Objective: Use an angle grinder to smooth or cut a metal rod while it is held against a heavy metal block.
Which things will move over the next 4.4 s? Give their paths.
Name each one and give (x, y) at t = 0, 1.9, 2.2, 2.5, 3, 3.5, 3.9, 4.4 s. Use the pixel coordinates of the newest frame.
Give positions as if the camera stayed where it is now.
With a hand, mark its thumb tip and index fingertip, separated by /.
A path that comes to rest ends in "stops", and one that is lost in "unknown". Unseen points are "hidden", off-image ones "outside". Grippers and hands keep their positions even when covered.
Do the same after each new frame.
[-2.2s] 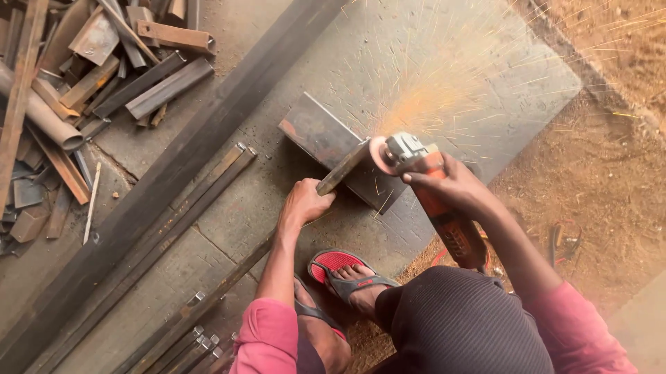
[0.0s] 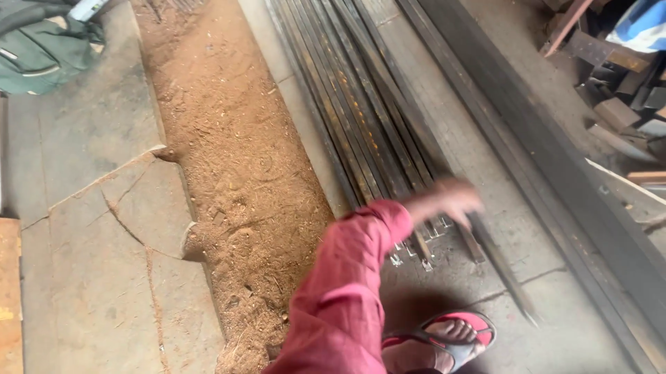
long square steel rod: (427, 156) (591, 262) stops
long square steel rod: (517, 187) (534, 225) (529, 259) (536, 266) (530, 272) (577, 357) (539, 311) (518, 284)
left hand: (466, 230)/(475, 216) (613, 363)/(591, 311) outside/(589, 345) (589, 364)/(629, 337) outside outside outside outside

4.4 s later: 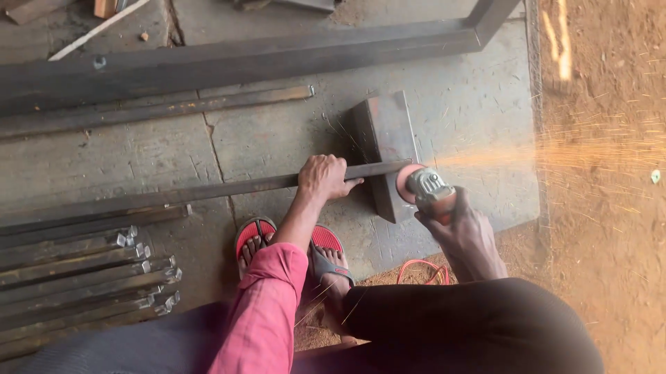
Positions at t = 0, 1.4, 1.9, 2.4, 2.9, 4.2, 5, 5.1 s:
right hand: (420, 214)/(447, 198) (423, 221)/(453, 208) (418, 224)/(443, 209) (422, 224)/(437, 210) (425, 222)/(457, 203) (423, 227)/(455, 206) (421, 223)/(453, 205) (421, 218)/(456, 202)

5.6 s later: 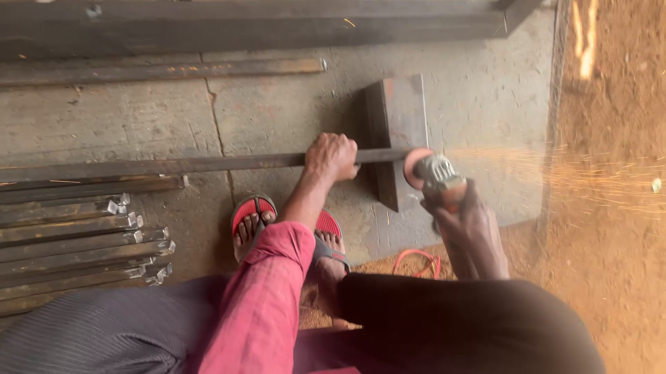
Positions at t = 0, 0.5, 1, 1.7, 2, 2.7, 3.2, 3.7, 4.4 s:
orange and silver angle grinder: (443, 187) (452, 194) (462, 202) (453, 187) (453, 187) (448, 185) (467, 194) (450, 198) (453, 194)
left hand: (357, 167)/(346, 157) (363, 173)/(342, 165) (370, 169)/(357, 155) (361, 165)/(355, 159) (362, 164)/(355, 158) (358, 165)/(355, 161) stops
right hand: (432, 210)/(462, 188) (433, 215)/(466, 200) (442, 219)/(473, 204) (433, 207)/(475, 181) (433, 208)/(474, 184) (431, 203)/(472, 181) (444, 209)/(482, 198) (433, 214)/(473, 196) (433, 216)/(472, 201)

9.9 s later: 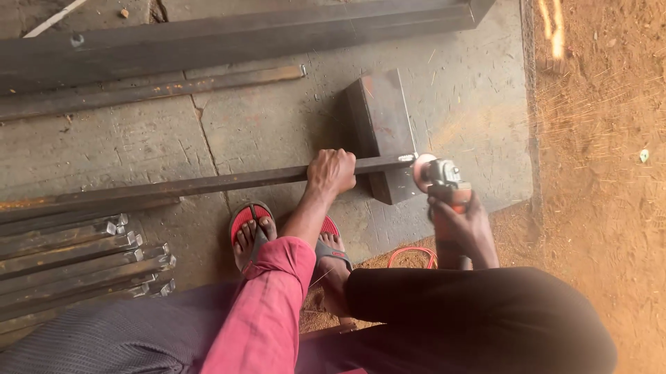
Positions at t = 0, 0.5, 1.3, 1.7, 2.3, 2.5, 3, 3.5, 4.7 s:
left hand: (343, 168)/(343, 169) (345, 164)/(344, 168) (347, 163)/(347, 158) (342, 166)/(343, 170) (347, 174)/(345, 167) (362, 175)/(347, 160) (378, 168)/(344, 161) (367, 173)/(343, 163) (350, 168)/(341, 162)
right hand: (434, 203)/(458, 196) (431, 206)/(464, 197) (430, 204)/(463, 194) (436, 204)/(468, 195) (427, 208)/(460, 197) (439, 209)/(469, 203) (438, 213)/(468, 198) (423, 206)/(455, 195) (419, 214)/(452, 201)

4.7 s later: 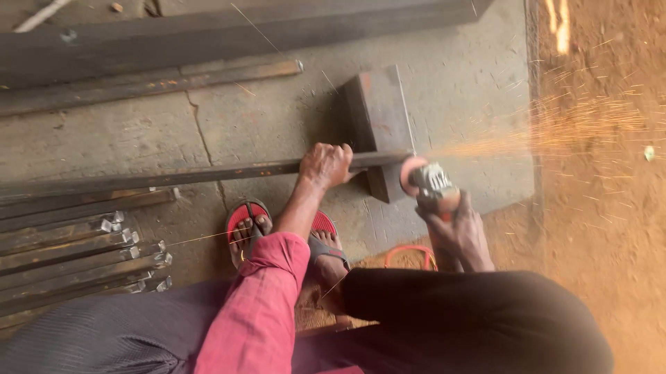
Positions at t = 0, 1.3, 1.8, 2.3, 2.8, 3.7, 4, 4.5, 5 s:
left hand: (348, 163)/(339, 157) (351, 165)/(336, 154) (353, 168)/(337, 154) (347, 163)/(340, 151) (339, 156)/(337, 158) (341, 158)/(342, 150) (353, 167)/(339, 158) (364, 171)/(340, 158) (365, 171)/(340, 156)
right hand: (417, 210)/(451, 196) (424, 200)/(439, 187) (424, 201)/(448, 191) (415, 214)/(433, 191) (423, 206)/(451, 195) (425, 203)/(456, 195) (418, 209)/(449, 199) (414, 212)/(445, 198) (413, 203)/(445, 191)

